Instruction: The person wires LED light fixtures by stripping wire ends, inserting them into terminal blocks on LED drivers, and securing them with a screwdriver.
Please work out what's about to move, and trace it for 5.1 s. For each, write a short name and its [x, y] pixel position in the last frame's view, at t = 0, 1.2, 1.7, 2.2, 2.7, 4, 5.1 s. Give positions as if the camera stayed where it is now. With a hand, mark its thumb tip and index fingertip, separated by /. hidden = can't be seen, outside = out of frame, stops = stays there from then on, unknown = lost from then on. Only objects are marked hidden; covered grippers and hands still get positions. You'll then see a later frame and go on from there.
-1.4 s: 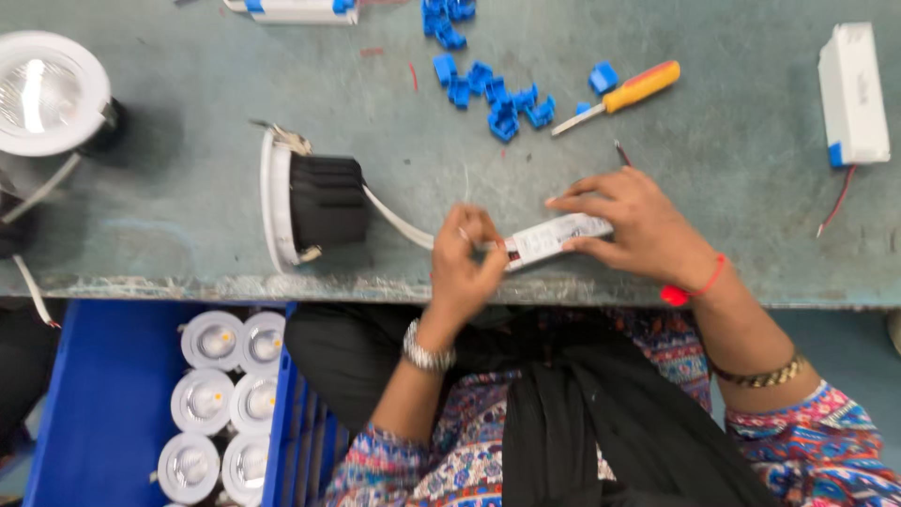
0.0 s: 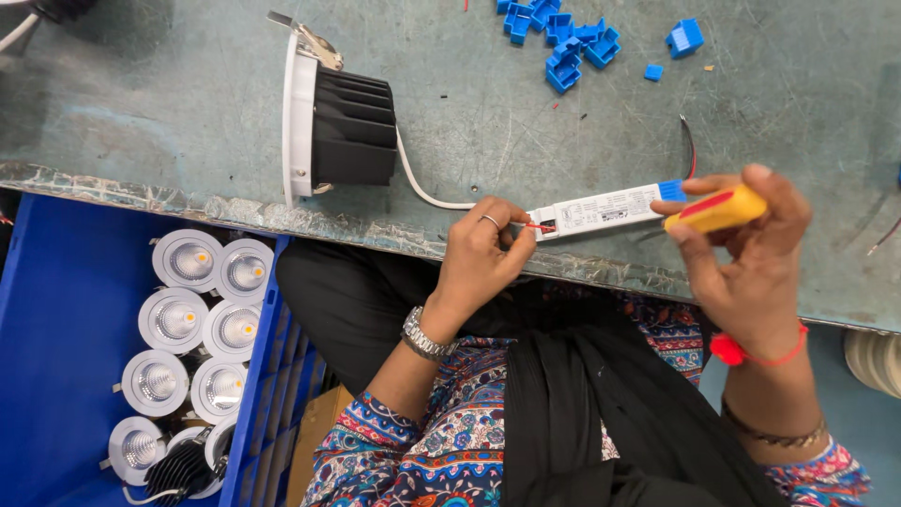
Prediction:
white LED driver with blue end: [605, 210] [571, 216] [586, 210] [605, 214] [600, 215] [592, 217] [606, 216]
yellow and red screwdriver: [704, 215] [607, 211] [602, 216] [657, 127] [656, 133] [642, 214] [647, 222]
left hand: [528, 227]/[519, 222] [535, 239]/[527, 234] [534, 236]/[527, 228] [537, 237]/[531, 231] [545, 243]/[542, 236] [542, 243]/[533, 236] [540, 245]/[535, 239]
right hand: [674, 225]/[750, 167] [579, 222]/[632, 194] [570, 227]/[615, 207] [633, 126]/[731, 51] [638, 126]/[729, 58] [600, 219]/[708, 173] [601, 232]/[677, 198]

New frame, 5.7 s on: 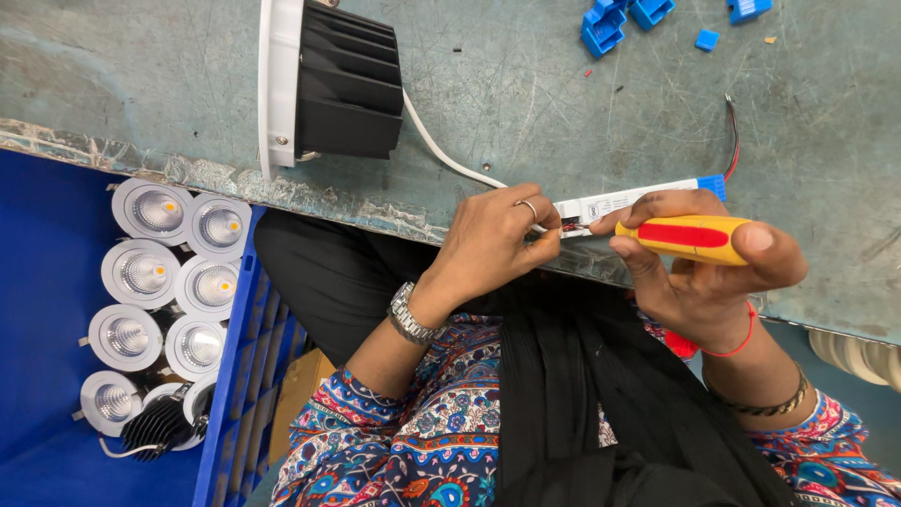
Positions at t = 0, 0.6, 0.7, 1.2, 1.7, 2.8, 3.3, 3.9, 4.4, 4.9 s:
white LED driver with blue end: [641, 201] [640, 202] [642, 200] [637, 200] [638, 199] [640, 199] [644, 192] [656, 181] [658, 180] [664, 177]
yellow and red screwdriver: [669, 237] [692, 245] [683, 241] [662, 246] [676, 245] [897, 235] outside outside stops
blue plastic terminal cover: [749, 8] [749, 8] [749, 8] [749, 8] [749, 8] [749, 8] [749, 8] outside outside outside
left hand: [556, 234]/[547, 227] [557, 234]/[546, 228] [557, 234]/[549, 228] [556, 232]/[546, 226] [556, 230]/[546, 224] [552, 228]/[552, 220] [555, 224]/[556, 214] [576, 208]/[558, 194] [576, 207]/[562, 192] [570, 198]/[569, 186]
right hand: [614, 237]/[708, 223] [636, 249]/[648, 246] [626, 245]/[635, 246] [611, 240]/[646, 238] [618, 251]/[646, 229] [898, 238]/outside [897, 110]/outside outside outside [643, 58]/[653, 8]

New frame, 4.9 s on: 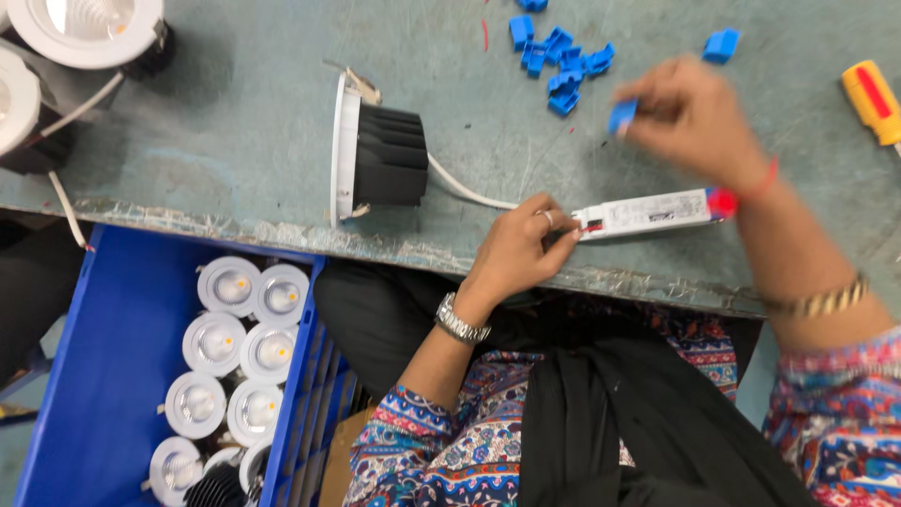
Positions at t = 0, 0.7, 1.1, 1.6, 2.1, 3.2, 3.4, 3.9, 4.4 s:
white LED driver with blue end: [652, 214] [661, 212] [662, 216] [661, 214] [669, 204] [667, 224] stops
blue plastic terminal cover: [622, 117] [591, 223] [594, 228] [588, 226] [596, 218] [608, 233] stops
left hand: [577, 238]/[575, 229] [570, 238]/[567, 232] [569, 239]/[565, 234] [571, 231]/[565, 226] [573, 222]/[569, 216] [611, 248]/[601, 225] [608, 253]/[595, 233] [617, 267]/[606, 231] [579, 247]/[572, 241]
right hand: [622, 132]/[623, 98] [595, 249]/[595, 225] [611, 241]/[602, 222] [603, 236]/[609, 228] [602, 234]/[601, 212] [631, 252]/[621, 210] [630, 259]/[621, 219] [641, 261]/[630, 222] [632, 262]/[620, 213]

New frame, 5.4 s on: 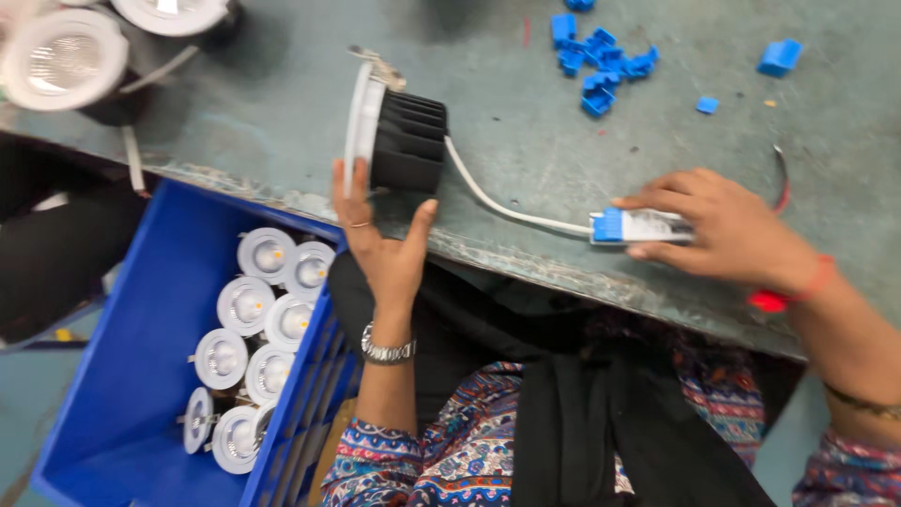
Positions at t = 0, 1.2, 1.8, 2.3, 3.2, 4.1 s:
white downlight with black heat sink: [396, 137] [388, 150] [418, 34] outside hidden hidden
white LED driver with blue end: [664, 227] [660, 223] [533, 175] [452, 48] hidden outside
blue plastic terminal cover: [607, 227] [599, 224] [500, 134] [434, 6] hidden hidden
white downlight with black heat sink: [176, 11] [176, 11] [176, 11] [176, 11] [176, 11] [244, 11]
left hand: [426, 203]/[354, 169] [388, 186]/[364, 173] [437, 84]/[390, 40] [451, 31]/outside [421, 5]/outside [324, 1]/[332, 9]
right hand: [639, 250]/[627, 207] [686, 251]/[690, 211] [536, 210]/[527, 167] [453, 86]/[444, 46] outside [516, 187]/[499, 160]

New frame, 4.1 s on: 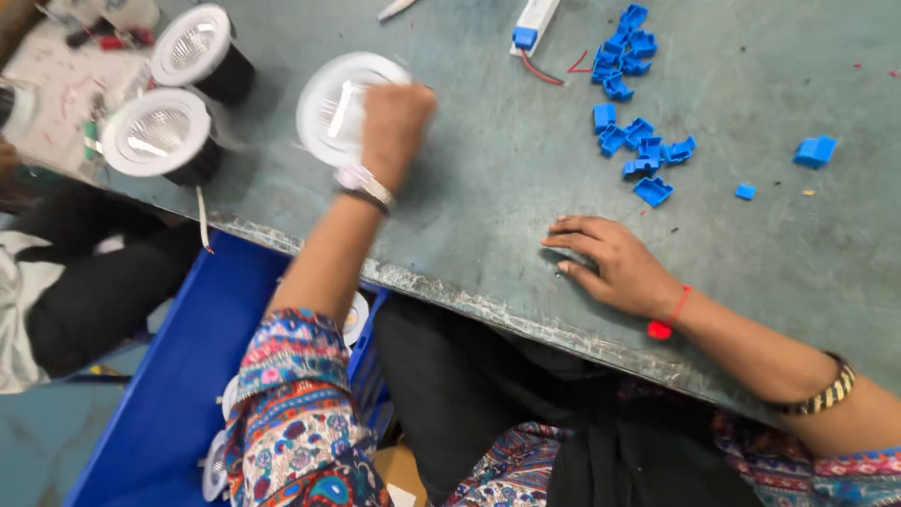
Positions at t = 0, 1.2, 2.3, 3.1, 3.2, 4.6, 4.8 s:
white downlight with black heat sink: [355, 110] [586, 186] stops
white LED driver with blue end: hidden hidden outside [774, 323] [746, 318] [763, 296] [765, 294]
left hand: [407, 103]/[412, 109] [594, 256]/[600, 244] [655, 287]/[655, 278] [651, 288]/[650, 282] [648, 292]/[646, 285] stops
right hand: [562, 265]/[548, 240] [703, 143]/[733, 114] outside [735, 345]/[706, 278] [707, 331]/[677, 275] [670, 293]/[701, 269] [671, 296]/[701, 273]

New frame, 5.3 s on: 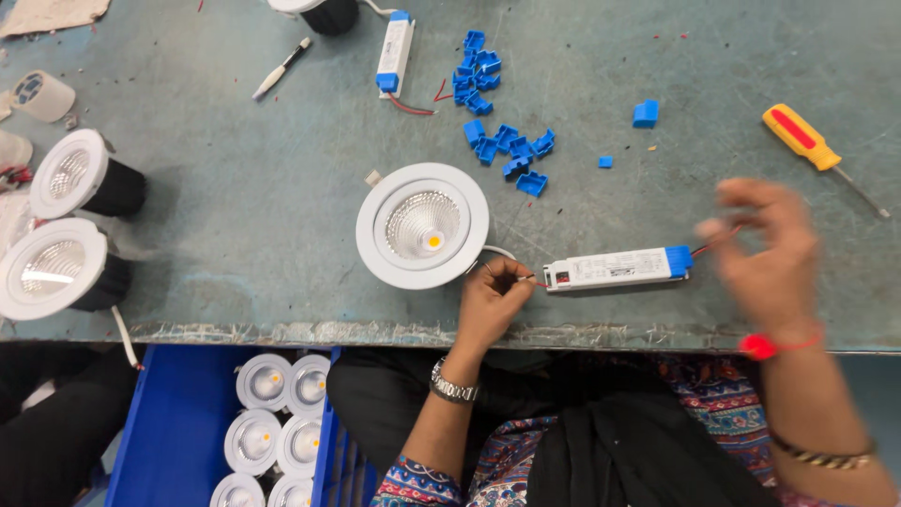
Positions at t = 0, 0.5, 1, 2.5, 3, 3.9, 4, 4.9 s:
yellow and red screwdriver: [815, 149] [788, 143] [823, 255] [724, 245] [596, 251] [562, 266] [565, 260] [560, 265]
left hand: [531, 281]/[528, 280] [530, 292]/[526, 286] [534, 293]/[525, 292] [547, 289]/[542, 286] [550, 292]/[542, 287] [549, 294]/[540, 293] stops
right hand: [705, 228]/[727, 196] [782, 158]/[792, 119] [811, 264]/[823, 235] [710, 267]/[837, 234] [591, 284]/[634, 229] [577, 291]/[599, 254] [582, 287]/[609, 242] [582, 290]/[603, 249]

